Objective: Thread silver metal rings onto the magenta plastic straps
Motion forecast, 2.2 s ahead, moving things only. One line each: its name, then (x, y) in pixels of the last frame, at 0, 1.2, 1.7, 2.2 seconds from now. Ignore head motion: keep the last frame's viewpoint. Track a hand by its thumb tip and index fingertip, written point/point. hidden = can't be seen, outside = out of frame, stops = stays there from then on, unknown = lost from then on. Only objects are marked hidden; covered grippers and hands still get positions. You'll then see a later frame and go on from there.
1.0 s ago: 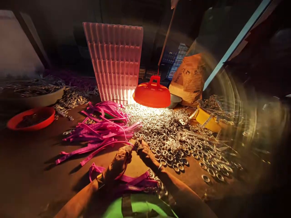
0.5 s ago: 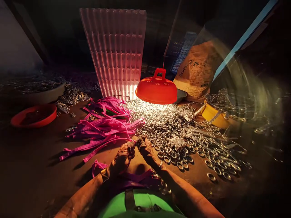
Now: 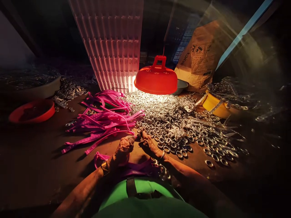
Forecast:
magenta plastic strap: (127, 159) (140, 173) (135, 167) (139, 168)
left hand: (137, 138)/(135, 142) (141, 167)/(132, 179) (140, 172)/(142, 180) (142, 167)/(136, 177)
right hand: (140, 139)/(139, 138) (141, 181)/(138, 168) (138, 176)/(145, 179) (142, 179)/(139, 171)

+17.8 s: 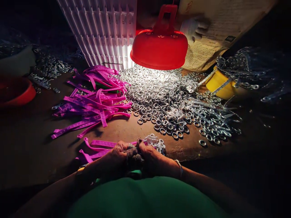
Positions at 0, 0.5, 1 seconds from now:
right hand: (137, 162)/(139, 156) (132, 158)/(135, 154) unknown

